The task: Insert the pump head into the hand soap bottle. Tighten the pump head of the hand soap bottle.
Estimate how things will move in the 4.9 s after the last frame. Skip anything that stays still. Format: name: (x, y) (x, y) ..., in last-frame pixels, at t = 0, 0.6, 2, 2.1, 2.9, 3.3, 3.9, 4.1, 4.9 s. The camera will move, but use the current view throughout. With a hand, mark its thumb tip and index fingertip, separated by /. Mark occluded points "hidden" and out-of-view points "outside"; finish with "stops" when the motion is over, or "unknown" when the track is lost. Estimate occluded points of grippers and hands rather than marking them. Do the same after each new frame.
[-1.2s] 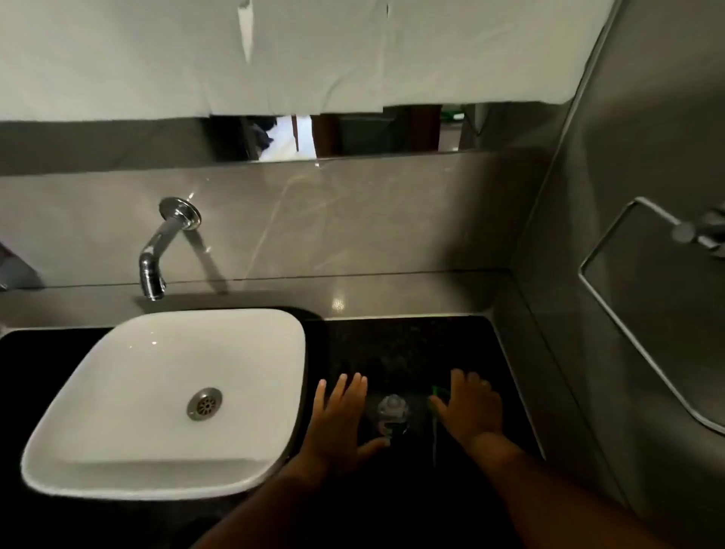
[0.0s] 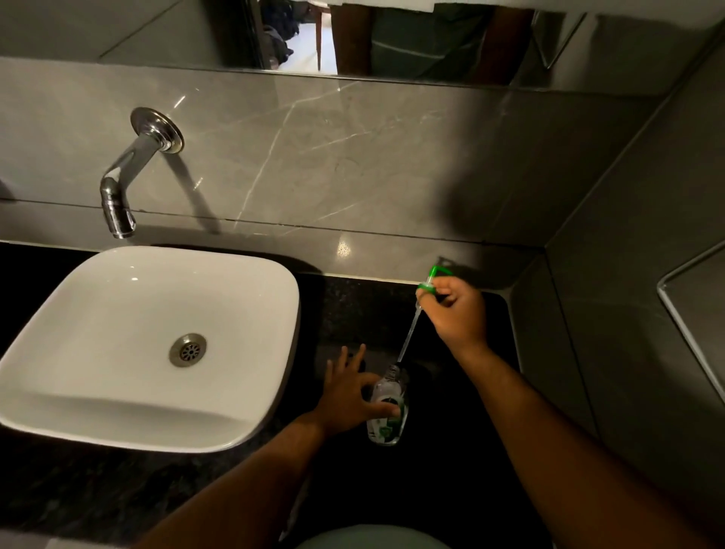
green pump head with tube: (431, 283) (393, 356) (393, 359) (393, 363) (394, 356) (400, 355) (395, 364) (396, 364) (381, 393)
left hand: (397, 408)/(387, 384) (399, 407)/(388, 374) (399, 408)/(381, 379) (400, 411)/(385, 379) (401, 405)/(380, 383) (402, 401)/(378, 389) (395, 407)/(376, 388) (393, 406)/(378, 390) (392, 423)/(376, 386)
right hand: (417, 293)/(425, 286) (380, 374)/(392, 359) (385, 378)/(399, 342) (380, 380)/(400, 346) (384, 373)/(408, 343) (386, 370)/(412, 345) (383, 375)/(411, 343) (382, 375)/(414, 341) (383, 402)/(383, 368)

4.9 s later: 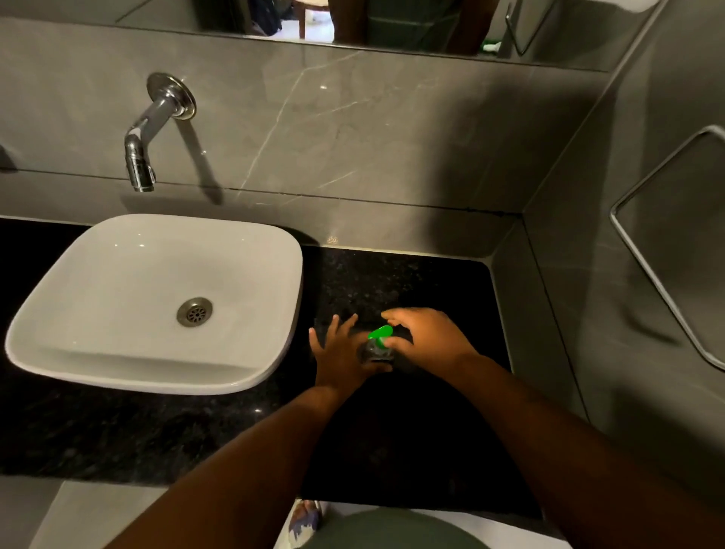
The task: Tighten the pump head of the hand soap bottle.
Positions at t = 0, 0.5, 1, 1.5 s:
right hand: (385, 340)/(383, 314) (392, 332)/(381, 337) stops

